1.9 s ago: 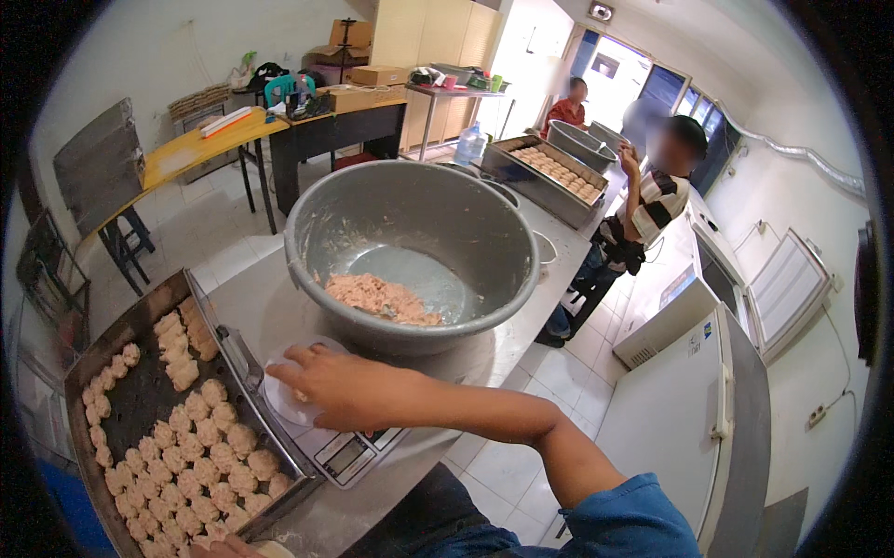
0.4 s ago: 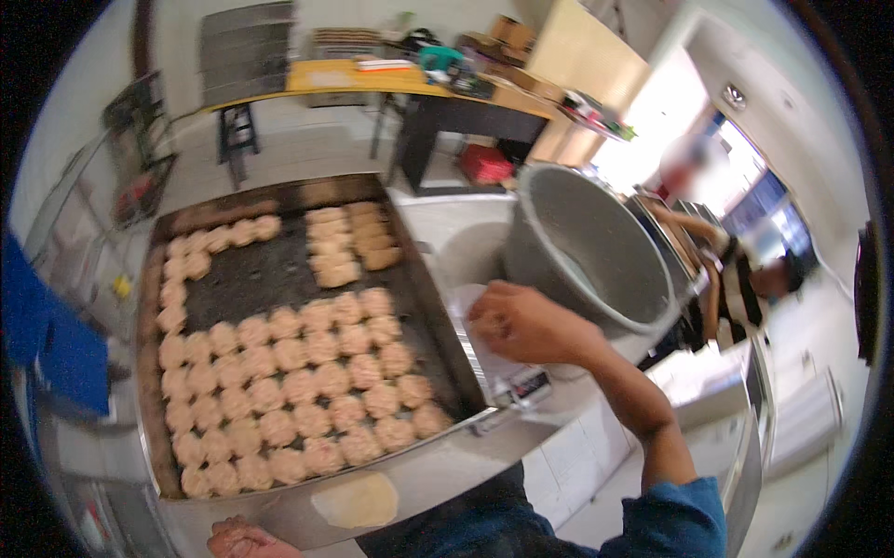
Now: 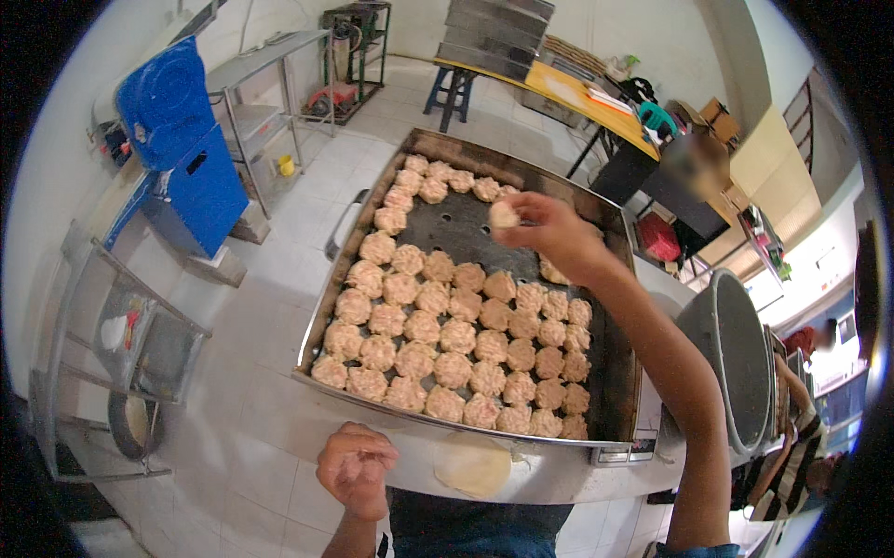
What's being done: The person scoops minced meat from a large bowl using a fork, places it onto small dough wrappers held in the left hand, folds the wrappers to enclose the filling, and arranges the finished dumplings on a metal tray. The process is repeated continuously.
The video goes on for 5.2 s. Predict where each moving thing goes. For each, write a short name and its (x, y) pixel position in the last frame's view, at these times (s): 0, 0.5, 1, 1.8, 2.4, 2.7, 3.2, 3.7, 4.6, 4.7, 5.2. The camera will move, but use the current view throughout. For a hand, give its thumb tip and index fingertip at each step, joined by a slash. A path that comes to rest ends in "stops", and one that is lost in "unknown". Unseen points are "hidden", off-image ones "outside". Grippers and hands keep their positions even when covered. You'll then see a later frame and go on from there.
meat dumpling: (504, 215) (438, 208) (434, 209) (428, 197) (469, 193) (464, 189) (466, 197) stops
dough wrapper / dumpling: hidden hidden hidden hidden hidden hidden hidden hidden (570, 486) (570, 488) (588, 472)
left hand: (368, 459)/(374, 450) (383, 473)/(390, 454) (381, 469)/(388, 453) (383, 465)/(388, 452) (394, 475)/(398, 451) (393, 476)/(397, 451) (475, 491)/(470, 465) (458, 470)/(449, 456) (561, 512)/(562, 495) (557, 502)/(551, 491) (572, 499)/(576, 488)
right hand: (504, 235)/(507, 210) (442, 224)/(448, 189) (441, 223)/(449, 188) (421, 211)/(444, 179) (464, 200)/(480, 176) (459, 204)/(476, 173) (476, 202)/(495, 154) (718, 502)/(722, 473) (581, 508)/(575, 498) (591, 503)/(585, 489) (591, 503)/(603, 479)

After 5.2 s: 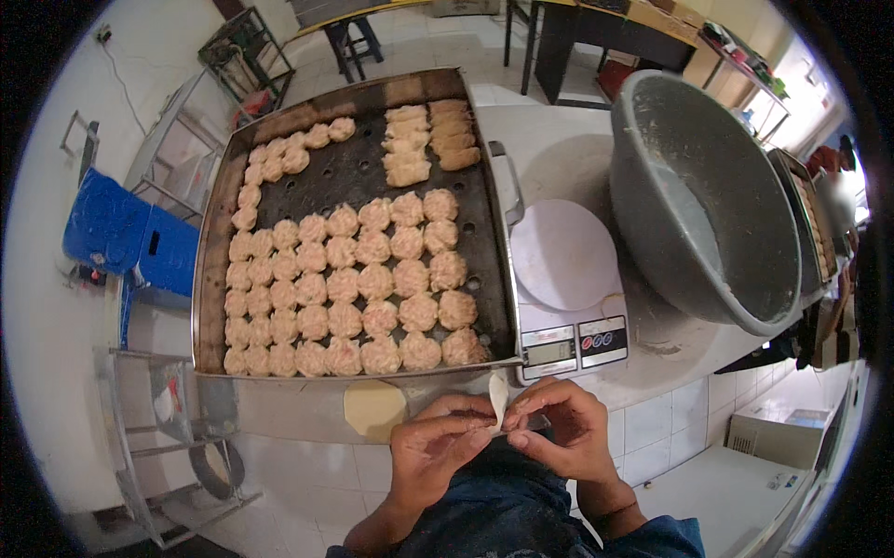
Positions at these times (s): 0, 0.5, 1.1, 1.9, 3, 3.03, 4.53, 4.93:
dough wrapper / dumpling: (499, 400) (513, 424) (497, 415) (494, 411) (500, 407) (501, 407) (292, 486) (488, 438)
left hand: (486, 437)/(490, 422) (489, 437)/(479, 395) (496, 439)/(471, 398) (491, 431)/(464, 396) (483, 438)/(465, 417) (485, 443)/(468, 419) (277, 468)/(287, 435) (437, 406)/(508, 416)
right hand: (508, 442)/(518, 410) (523, 434)/(536, 404) (510, 435)/(522, 421) (509, 437)/(520, 424) (503, 430)/(536, 404) (498, 429)/(532, 403) (454, 480)/(451, 415) (654, 409)/(580, 379)

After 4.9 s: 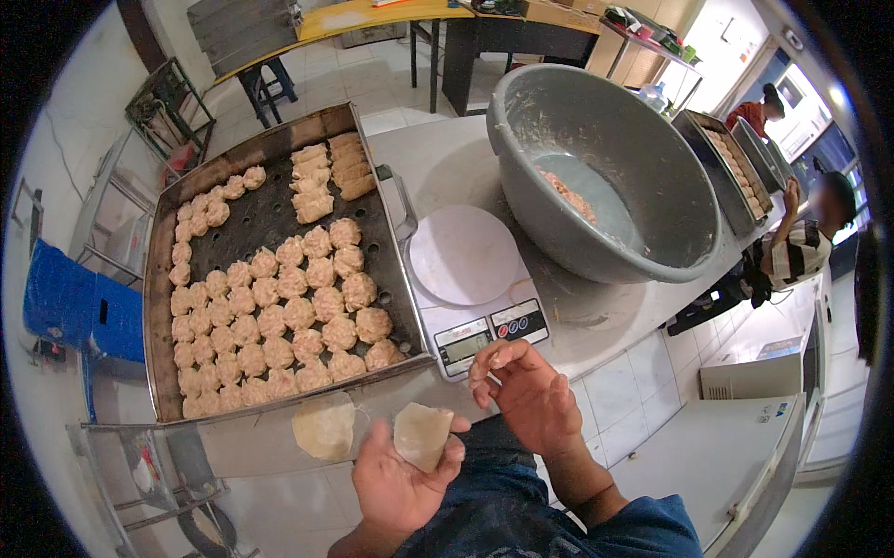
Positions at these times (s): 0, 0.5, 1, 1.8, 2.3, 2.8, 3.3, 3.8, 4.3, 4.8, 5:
dough wrapper / dumpling: (422, 435) (450, 440) (503, 399) hidden hidden hidden hidden hidden hidden hidden hidden
large gray plastic bowl: (602, 174) (602, 174) (602, 174) (617, 182) (633, 185) (632, 192) (649, 192) (643, 193) (628, 185) (624, 187) (621, 188)
metal fork: hidden hidden hidden (676, 144) (740, 225) (554, 52) (571, 87) (585, 119) (604, 158) (601, 152) (596, 175)
left hand: (371, 414)/(434, 411) (445, 436)/(451, 428) (497, 394)/(495, 393) (604, 341)/(608, 329) (561, 349)/(564, 334) (648, 327)/(646, 322) (635, 324)/(631, 327) (616, 346)/(613, 344) (617, 340)/(615, 335) (613, 348)/(611, 343) (607, 345)/(602, 344)
right hand: (569, 376)/(494, 365) (673, 222)/(678, 218) (566, 227)/(542, 207) (686, 153)/(685, 169) (754, 253)/(750, 265) (568, 87)/(560, 78) (640, 127)/(645, 124) (601, 124)/(598, 113) (623, 154)/(632, 156) (608, 151)/(625, 150) (612, 173)/(624, 171)

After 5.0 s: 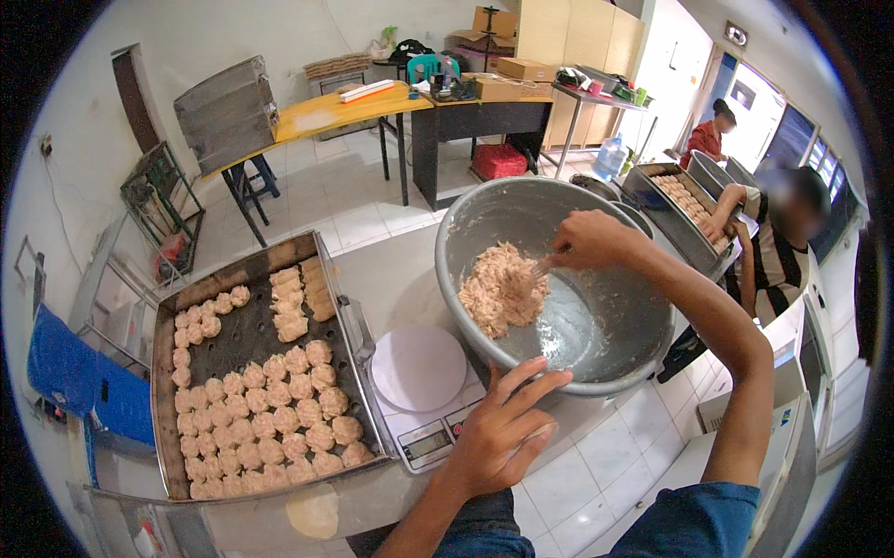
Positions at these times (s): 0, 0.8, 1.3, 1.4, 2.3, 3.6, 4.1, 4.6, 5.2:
dough wrapper / dumpling: hidden (449, 440) (434, 474) (405, 479) (402, 523) (384, 501) (394, 502) (425, 506) (420, 483)
metal fork: (541, 266) (589, 288) (483, 445) (479, 412) (444, 500) (422, 488) (414, 493) (470, 502) (582, 286)
left hand: (547, 432)/(543, 431) (413, 440)/(446, 413) (380, 471)/(430, 441) (354, 488)/(399, 451) (448, 536)/(421, 502) (430, 515)/(404, 494) (432, 503)/(407, 501) (444, 521)/(421, 499) (464, 504)/(433, 459)
right hand: (554, 263)/(568, 256) (598, 279)/(622, 298) (514, 447)/(554, 434) (502, 426)/(530, 415) (474, 501)/(469, 491) (467, 492)/(470, 480) (455, 503)/(476, 494) (476, 495)/(504, 506) (604, 290)/(622, 296)

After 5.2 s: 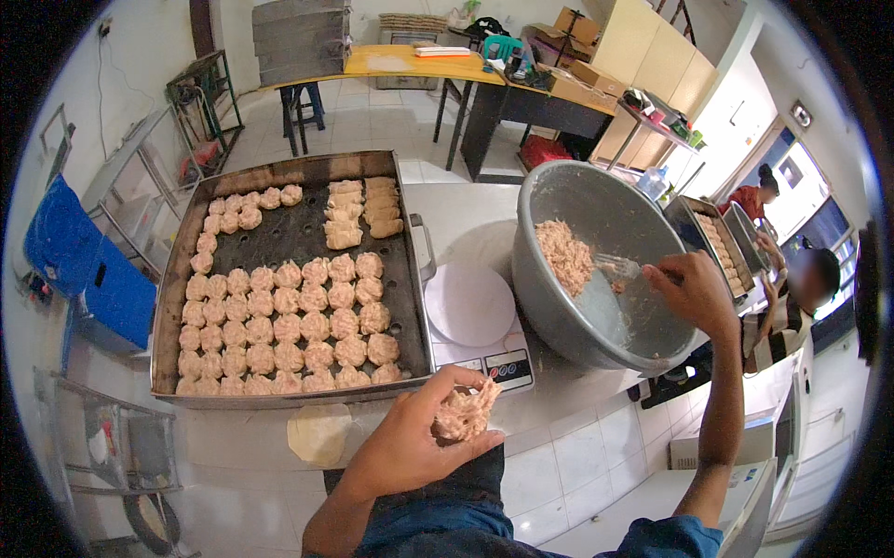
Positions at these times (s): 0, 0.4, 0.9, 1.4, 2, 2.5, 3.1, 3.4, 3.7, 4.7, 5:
dough wrapper / dumpling: (462, 413) (481, 423) (469, 420) (451, 424) (449, 423) (442, 429) (432, 417) (436, 418) (437, 420) (430, 403) (432, 408)
metal fork: (630, 269) (531, 394) (533, 411) (524, 378) (556, 361) (493, 404) (536, 403) (500, 398) (477, 404) (600, 238) (530, 392)
left hand: (505, 442)/(481, 390) (518, 444)/(500, 383) (501, 437)/(495, 377) (508, 442)/(486, 367) (502, 434)/(482, 382) (498, 439)/(467, 420) (481, 432)/(451, 413) (492, 426)/(460, 417) (483, 426)/(453, 424) (480, 427)/(449, 395) (484, 423)/(459, 381)
right hand: (649, 278)/(661, 289) (556, 396)/(578, 395) (564, 411)/(592, 411) (550, 372)/(575, 377) (577, 361)/(604, 369) (530, 420)/(574, 411) (561, 412)/(598, 406) (546, 412)/(569, 399) (519, 415)/(550, 404) (620, 238)/(641, 244) (567, 398)/(603, 396)

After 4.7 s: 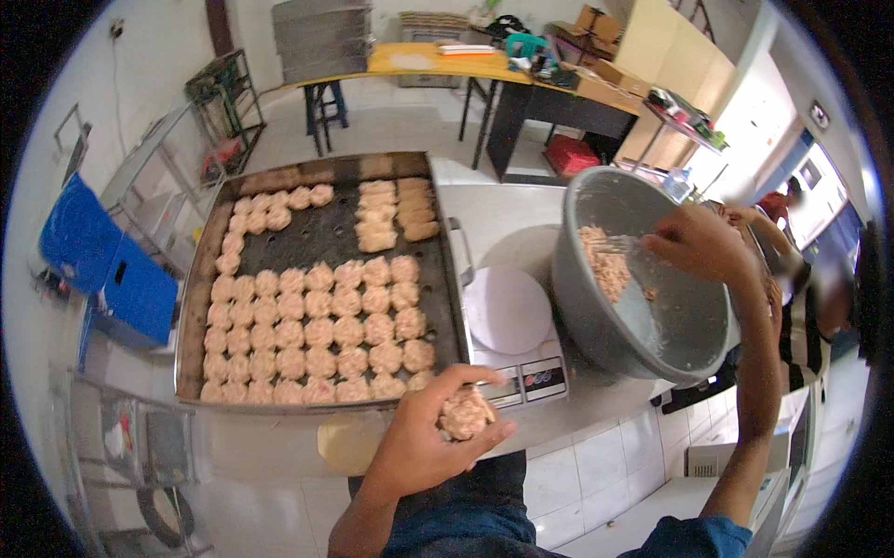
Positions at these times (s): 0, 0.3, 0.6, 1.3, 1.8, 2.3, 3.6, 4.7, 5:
dough wrapper / dumpling: (465, 413) (470, 417) (477, 415) (465, 421) (465, 396) (517, 313) (296, 216) (304, 218) (304, 218)
metal fork: (631, 244) (569, 404) (536, 416) (622, 246) hidden hidden hidden (558, 282) (607, 271)
left hand: (514, 436)/(485, 405) (519, 433)/(496, 391) (508, 425)/(487, 402) (514, 429)/(497, 407) (522, 391)/(497, 396) (330, 446)/(364, 341) (309, 471)/(301, 444) (492, 381)/(451, 298) (538, 346)/(466, 256)
right hand: (652, 244)/(671, 251) (605, 410)/(639, 408) (573, 421)/(608, 415) (633, 232)/(651, 233) (513, 443)/(506, 424) (524, 340)/(499, 296) (308, 225)/(295, 194) (568, 299)/(564, 286) (626, 269)/(629, 269)

